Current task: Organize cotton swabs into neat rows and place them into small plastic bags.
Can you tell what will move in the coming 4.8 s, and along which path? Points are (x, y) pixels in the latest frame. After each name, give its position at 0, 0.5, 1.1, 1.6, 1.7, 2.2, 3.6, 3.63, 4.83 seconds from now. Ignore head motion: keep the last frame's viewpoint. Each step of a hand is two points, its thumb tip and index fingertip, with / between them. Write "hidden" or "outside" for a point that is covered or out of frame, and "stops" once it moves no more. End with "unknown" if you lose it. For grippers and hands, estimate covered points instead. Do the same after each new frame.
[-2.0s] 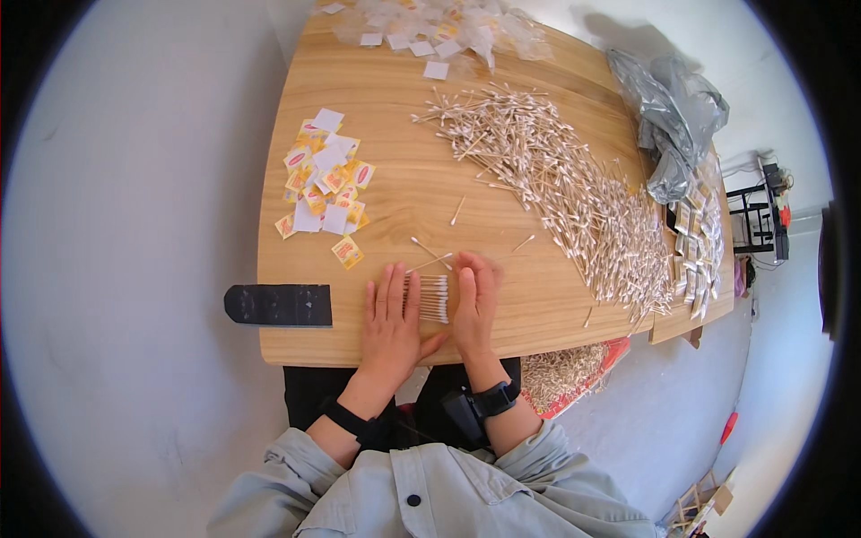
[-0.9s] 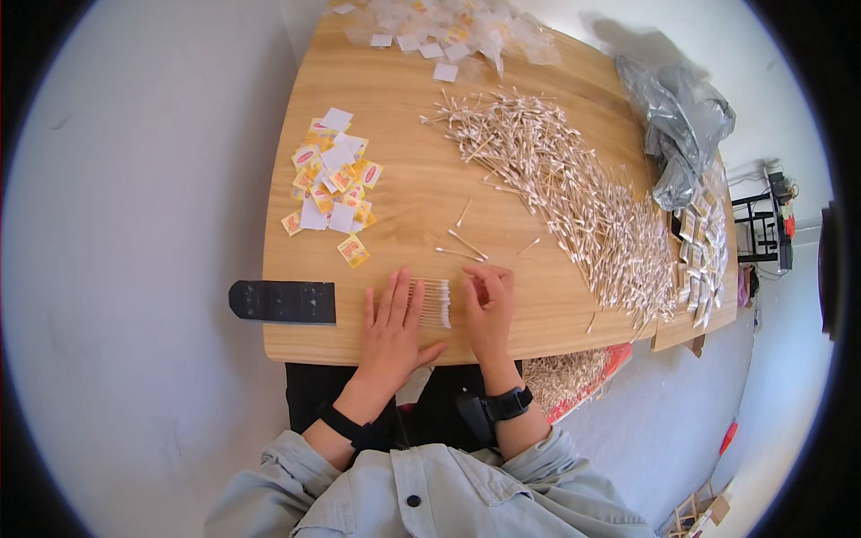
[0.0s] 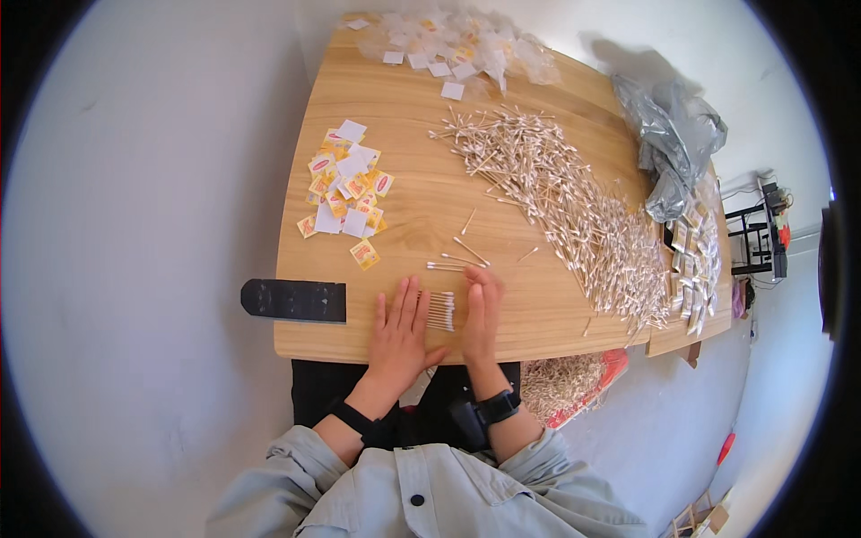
row of cotton swabs: (433, 311) (401, 299) (396, 309) (399, 311) (403, 311) (375, 299) stops
small clear plastic bag: (465, 90) (465, 90) (465, 90) (466, 94) (477, 89) (409, 231) (384, 314) (383, 315) (368, 317)
white square label: (452, 90) (452, 90) (452, 90) (454, 96) (466, 91) (400, 239) (385, 316) (385, 316) (399, 232)
left hand: (442, 351)/(423, 290) (403, 326)/(393, 281) (408, 329)/(387, 283) (413, 339)/(390, 295) (415, 340)/(392, 297) (398, 326)/(363, 282) (363, 317)/(363, 315) (366, 317)/(366, 315) (351, 310)/(358, 314)
right hand: (468, 286)/(466, 272) (418, 273)/(415, 255) (413, 258)/(415, 239) (470, 113)/(478, 94) (471, 113)/(479, 96) (429, 239)/(427, 223) (386, 311)/(393, 286) (386, 312)/(393, 287) (379, 310)/(385, 284)

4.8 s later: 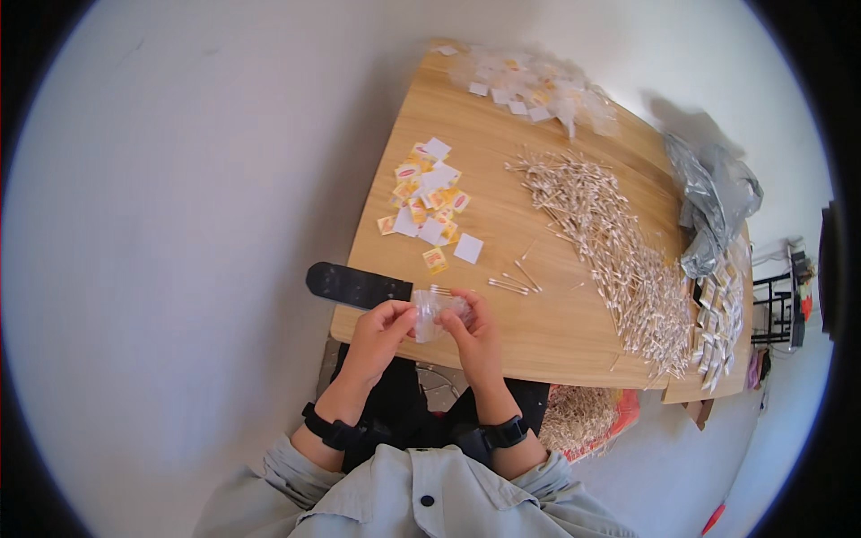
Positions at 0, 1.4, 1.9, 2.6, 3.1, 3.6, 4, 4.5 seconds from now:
row of cotton swabs: (439, 292) (439, 292) (439, 292) (439, 292) (439, 292) (439, 292) (439, 292) (447, 308)
small clear plastic bag: (436, 315) (359, 372) (352, 367) (300, 311) (313, 282) (356, 292) (328, 283) (332, 284)
left hand: (416, 308)/(420, 313) (378, 390)/(363, 344) (369, 383)/(355, 346) (314, 326)/(294, 293) (313, 304)/(317, 258) (348, 313)/(362, 268) (395, 339)/(369, 275) (460, 353)/(450, 291)
right hand: (439, 314)/(447, 292) (370, 360)/(367, 351) (363, 356)/(363, 351) (376, 347)/(373, 343) (378, 351)/(374, 346) (422, 345)/(419, 336) (499, 311)/(500, 296) (490, 297)/(484, 279)

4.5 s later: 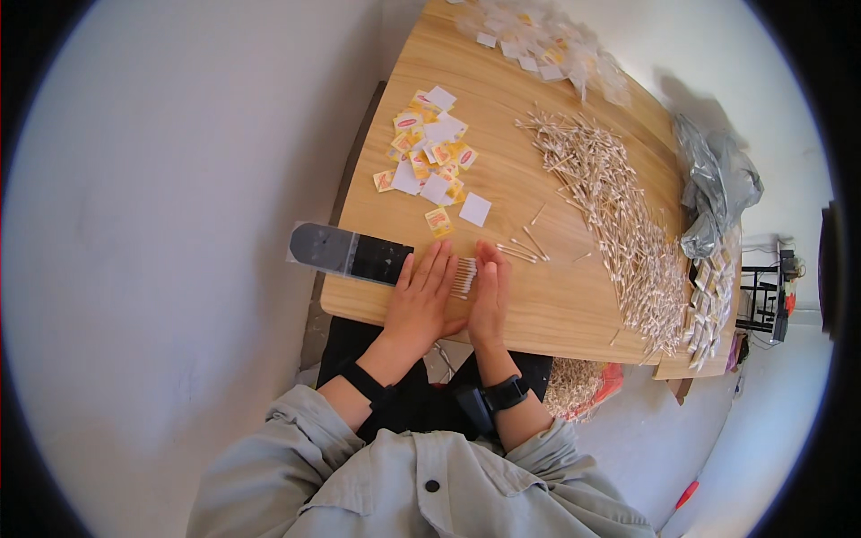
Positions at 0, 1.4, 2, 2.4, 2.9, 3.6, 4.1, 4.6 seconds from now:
row of cotton swabs: (455, 276) (389, 258) (383, 258) (380, 254) (369, 257) (347, 249) (345, 252) (334, 251)
left hand: (460, 322)/(452, 255) (409, 311)/(392, 241) (390, 287)/(388, 241) (400, 308)/(388, 244) (352, 265)/(338, 251) (346, 259)/(337, 259) (310, 223)/(317, 230) (314, 227)/(321, 239)
right hand: (496, 263)/(488, 242) (408, 237)/(416, 209) (404, 235)/(410, 208) (403, 234)/(412, 207) (404, 235)/(409, 207) (376, 227)/(378, 201) (372, 230)/(376, 199) (363, 240)/(380, 217)

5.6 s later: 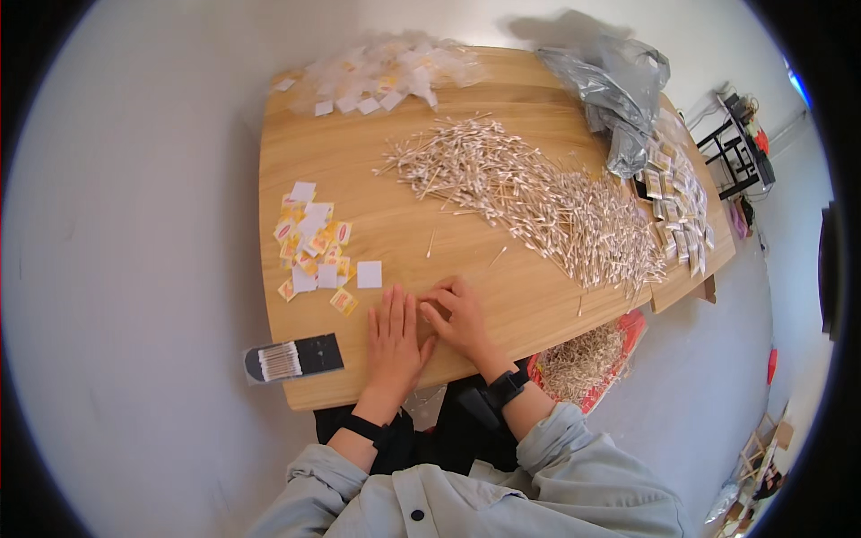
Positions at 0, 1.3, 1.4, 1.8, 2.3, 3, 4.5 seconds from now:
cotton swab: (499, 254) (479, 269) (481, 267) (468, 246) (472, 250) (493, 233) hidden
right hand: (429, 305)/(431, 289) (462, 278)/(468, 260) (465, 277)/(472, 258) (477, 256)/(482, 246) (485, 262)/(489, 260) (452, 269)/(457, 248) (502, 174)/(500, 170)

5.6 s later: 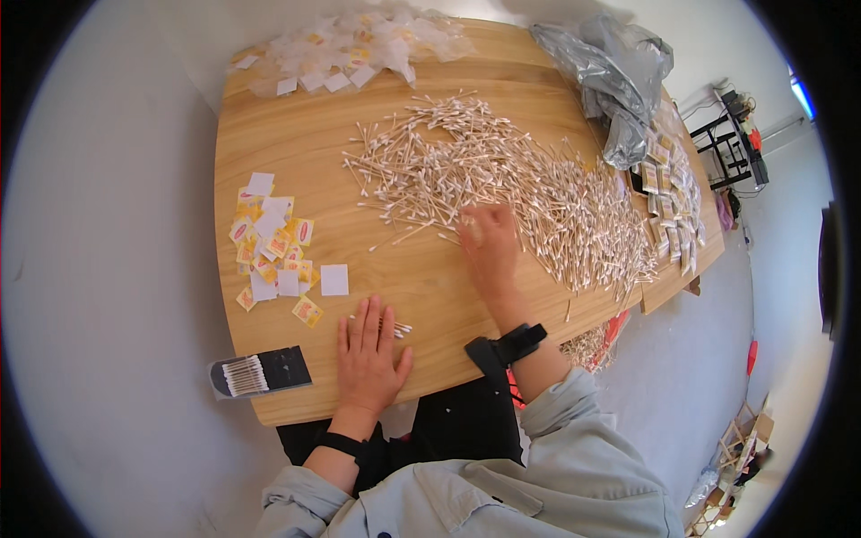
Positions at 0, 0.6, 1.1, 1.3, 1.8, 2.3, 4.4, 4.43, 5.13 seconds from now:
small row of cotton swabs: (387, 327) (387, 326) (386, 327) (389, 326) (391, 329) (397, 343) (389, 338) stops
left hand: (404, 353)/(389, 308) (404, 352)/(388, 308) (403, 352)/(388, 307) (407, 351)/(390, 307) (408, 360)/(390, 315) (420, 369)/(394, 308) (409, 370)/(386, 325) (409, 370)/(386, 325) (413, 372)/(375, 326)
right hand: (465, 226)/(468, 209) (425, 244)/(429, 237) (424, 227)/(425, 223) (426, 223)/(429, 219) (431, 293)/(434, 288) (449, 307)/(447, 294) (476, 270)/(480, 268) (466, 278)/(470, 276) (444, 287)/(451, 265)

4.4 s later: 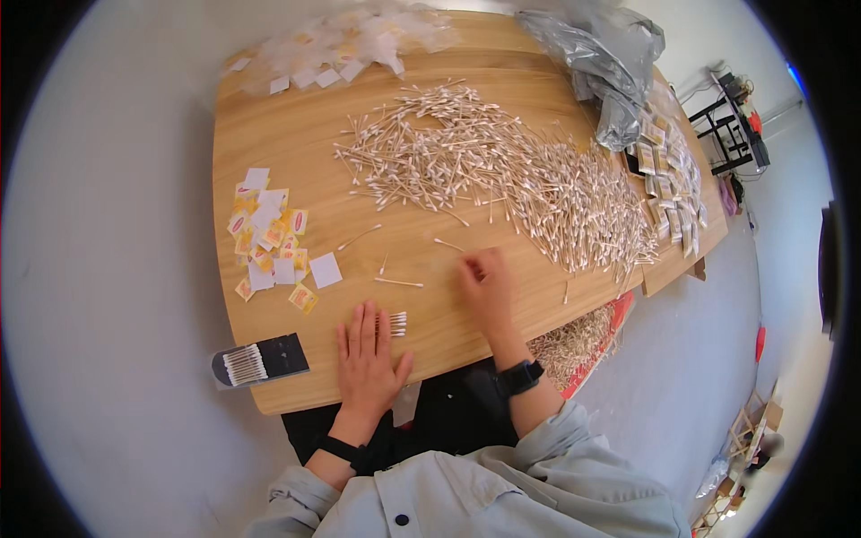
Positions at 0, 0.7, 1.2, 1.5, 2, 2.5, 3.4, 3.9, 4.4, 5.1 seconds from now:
right hand: (461, 261)/(465, 260) (440, 271)/(446, 249) (430, 278)/(435, 260) (429, 285)/(434, 273) (403, 261)/(403, 253) (432, 220)/(436, 205) (419, 248)/(428, 237) (446, 228)/(449, 221) (423, 254)/(424, 240) (405, 274)/(405, 263)

